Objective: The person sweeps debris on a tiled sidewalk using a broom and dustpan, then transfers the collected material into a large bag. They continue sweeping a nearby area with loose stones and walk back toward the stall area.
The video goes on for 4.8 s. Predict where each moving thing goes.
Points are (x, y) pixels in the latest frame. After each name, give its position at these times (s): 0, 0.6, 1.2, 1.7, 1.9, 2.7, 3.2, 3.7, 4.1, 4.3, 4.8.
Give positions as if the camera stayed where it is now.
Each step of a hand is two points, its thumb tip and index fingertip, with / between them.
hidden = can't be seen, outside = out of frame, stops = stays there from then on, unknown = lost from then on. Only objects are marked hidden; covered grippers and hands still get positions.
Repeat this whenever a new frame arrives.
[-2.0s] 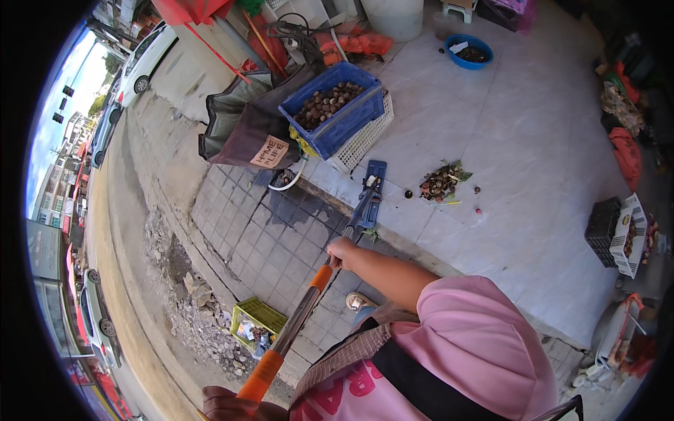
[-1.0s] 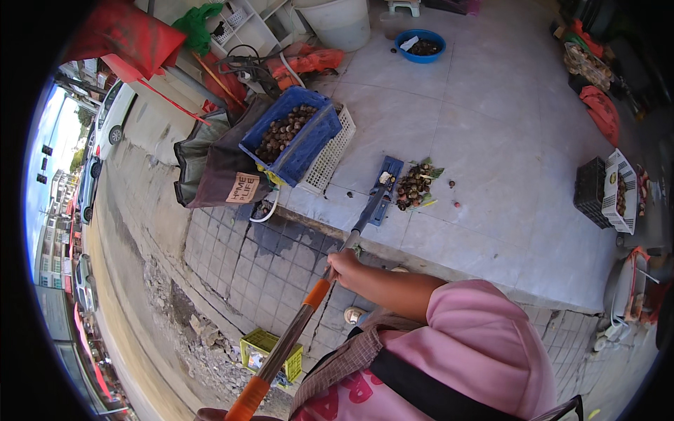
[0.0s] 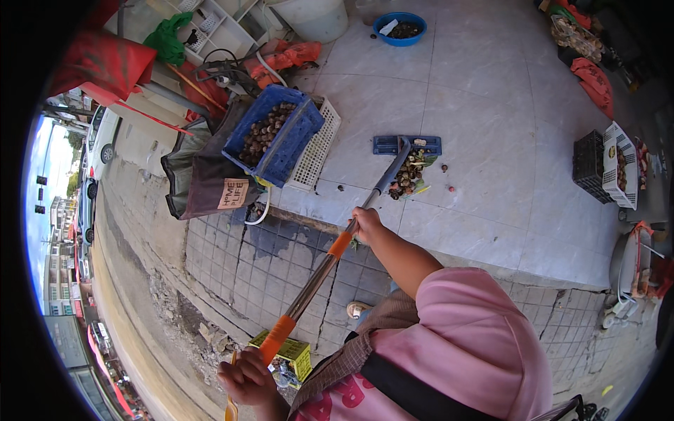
flat mop with blue head and orange grips: (341, 243) (331, 270) (317, 270) (280, 320) (275, 320) (274, 312) (294, 312) (290, 313) (298, 288) (317, 277) (336, 292)
yellow plastic spoon: (231, 402) (221, 390) (217, 413) outside outside outside outside outside outside outside outside
pile of peels and leaf scraps: (409, 175) (408, 186) (401, 185) (401, 185) (401, 185) (401, 185) (401, 185) (328, 236) (407, 182) stops
left hand: (215, 373)/(239, 378) (204, 402)/(229, 407) outside outside outside outside outside outside outside outside/(227, 415) (216, 415)/(237, 409)
right hand: (351, 210)/(353, 214) (343, 232)/(345, 235) (333, 226)/(334, 230) (299, 269)/(302, 272) (299, 268)/(302, 272) (287, 277)/(288, 280) (315, 273)/(315, 277) (319, 262)/(320, 265) (332, 233)/(335, 236) (361, 215)/(364, 223) (389, 215)/(392, 221)

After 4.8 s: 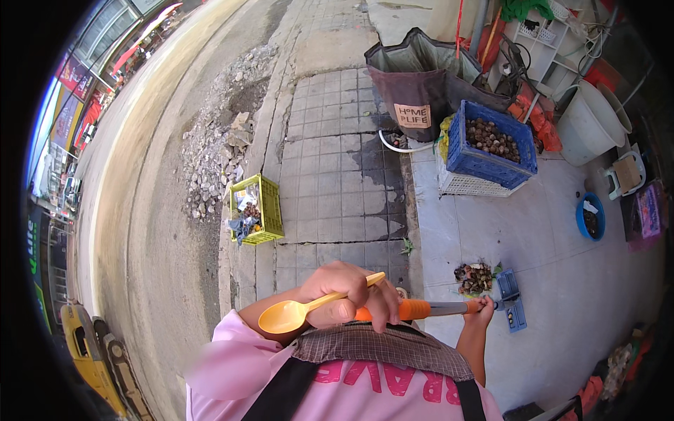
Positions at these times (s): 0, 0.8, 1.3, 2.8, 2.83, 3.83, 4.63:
flat mop with blue head and orange grips: (463, 307) (406, 263) (376, 260) (511, 130) (508, 130) (427, 141) (407, 168)
yellow plastic spoon: (303, 308) (146, 253) (144, 203) hidden hidden (463, 75) outside
left hand: (346, 307)/(347, 309) (144, 265)/(166, 265) (142, 211)/(160, 216) (348, 55)/(359, 63) (355, 53)/(365, 62) (482, 77)/(493, 88) outside/(358, 14)
right hand: (485, 296)/(483, 301) (388, 240)/(390, 244) (372, 236)/(373, 240) (503, 103)/(518, 122) (499, 104)/(515, 122) (417, 219)/(431, 225) (418, 123)/(422, 121)

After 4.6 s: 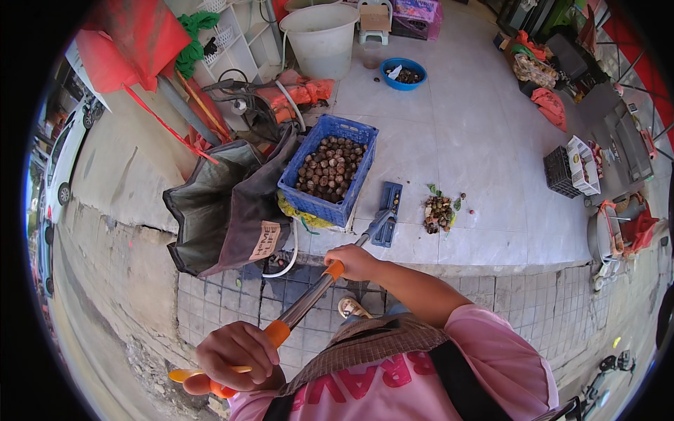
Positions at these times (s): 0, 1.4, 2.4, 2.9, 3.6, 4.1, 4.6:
flat mop with blue head and orange grips: (335, 270) (404, 120) (391, 135) stops
yellow plastic spoon: (196, 374) (279, 316) (266, 311) (319, 302) (439, 340) (390, 323) (325, 246)
left hand: (185, 385)/(248, 385) (289, 309)/(301, 310) (275, 302)/(287, 306) (331, 301)/(335, 307) (450, 341)/(442, 342) (404, 317)/(399, 317) (333, 233)/(330, 229)
right hand: (333, 271)/(331, 265) (359, 149)/(364, 135) (410, 249)/(412, 236) (439, 308)/(443, 300) (505, 380)/(508, 378) (481, 323)/(483, 318) (442, 252)/(445, 250)

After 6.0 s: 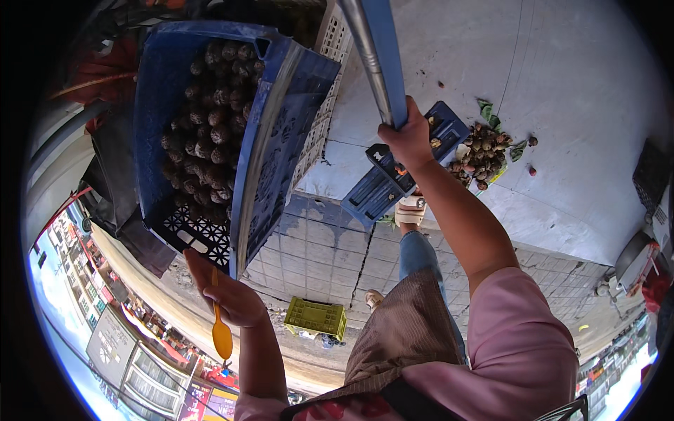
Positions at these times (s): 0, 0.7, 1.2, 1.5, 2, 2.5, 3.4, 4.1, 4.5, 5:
flat mop with blue head and orange grips: (379, 58) (290, 378) outside outside outside outside outside (435, 411) outside (308, 417)
yellow plastic spoon: (220, 324) outside outside outside outside outside outside outside outside outside
pile of peels and leaf scraps: (481, 154) (481, 154) (481, 154) (481, 154) (481, 154) (481, 154) (481, 154) (481, 154) outside outside
left hand: (200, 297)/(186, 260) outside outside outside outside outside outside outside outside outside
right hand: (382, 126)/(387, 105) (325, 260)/(335, 243) (303, 329)/(306, 326) (323, 351)/(326, 345) (321, 391)/(325, 386) (284, 383)/(288, 382) (371, 398)/(380, 394) (480, 310)/(481, 310) (419, 332)/(422, 332) (333, 341)/(337, 341)

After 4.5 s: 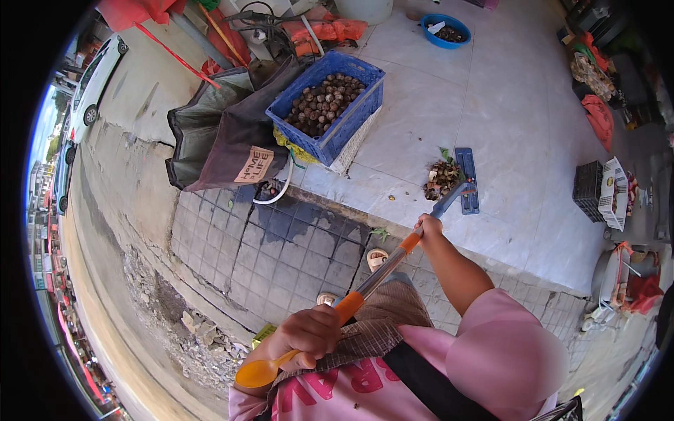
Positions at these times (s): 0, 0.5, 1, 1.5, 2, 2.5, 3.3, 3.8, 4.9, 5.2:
flat mop with blue head and orange grips: (410, 242) (314, 287) (258, 318) (266, 365) (388, 256) (349, 285) (296, 377) (315, 345) (387, 257) (346, 287)
yellow plastic spoon: (269, 367) (192, 401) (164, 415) outside outside outside outside outside outside outside
pile of peels and leaf scraps: (443, 180) (345, 219) (288, 257) (311, 262) (337, 222) stops
left hand: (313, 364)/(315, 354) (204, 401)/(227, 393) (167, 413)/(191, 409) outside outside outside outside outside (314, 417)/(319, 406) outside/(274, 420)
right hand: (419, 218)/(422, 219) (348, 244)/(351, 244) (296, 272)/(298, 272) (281, 315)/(295, 309) (388, 214)/(391, 214) (359, 240)/(367, 234) (310, 320)/(316, 315) (329, 292)/(337, 283) (392, 216)/(395, 216) (362, 241)/(368, 237)

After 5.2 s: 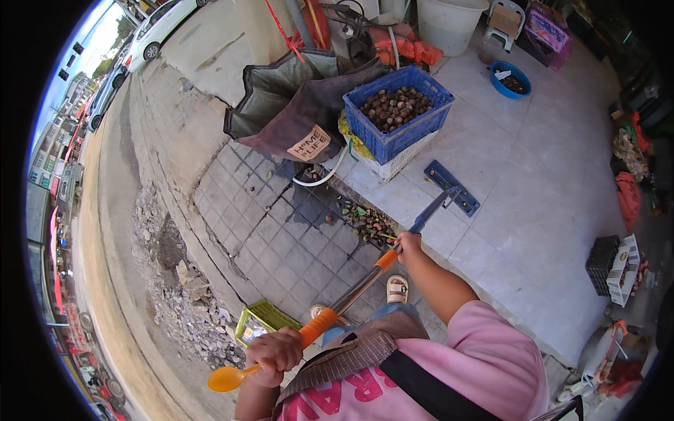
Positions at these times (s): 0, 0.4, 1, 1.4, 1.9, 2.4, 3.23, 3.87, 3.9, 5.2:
flat mop with blue head and orange grips: (388, 259) (266, 307) (250, 286) (228, 172) (198, 103) (220, 70) (317, 29) (311, 49) (310, 50) (312, 41)
yellow plastic spoon: (235, 376) (143, 385) (135, 319) (123, 257) (112, 198) (144, 119) (177, 22) outside outside outside
left hand: (261, 361)/(275, 367) (147, 378)/(170, 381) (136, 309)/(157, 322) (125, 242)/(144, 255) (115, 182)/(131, 194) (150, 108)/(158, 122) (188, 13)/(200, 16) outside outside outside
right hand: (399, 235)/(405, 233) (312, 275)/(316, 273) (338, 252)/(355, 247) (324, 141)/(348, 134) (272, 82)/(282, 79) (279, 70)/(285, 69) (326, 28)/(332, 29) (327, 46)/(327, 46) (325, 47)/(326, 47) (324, 23)/(331, 23)

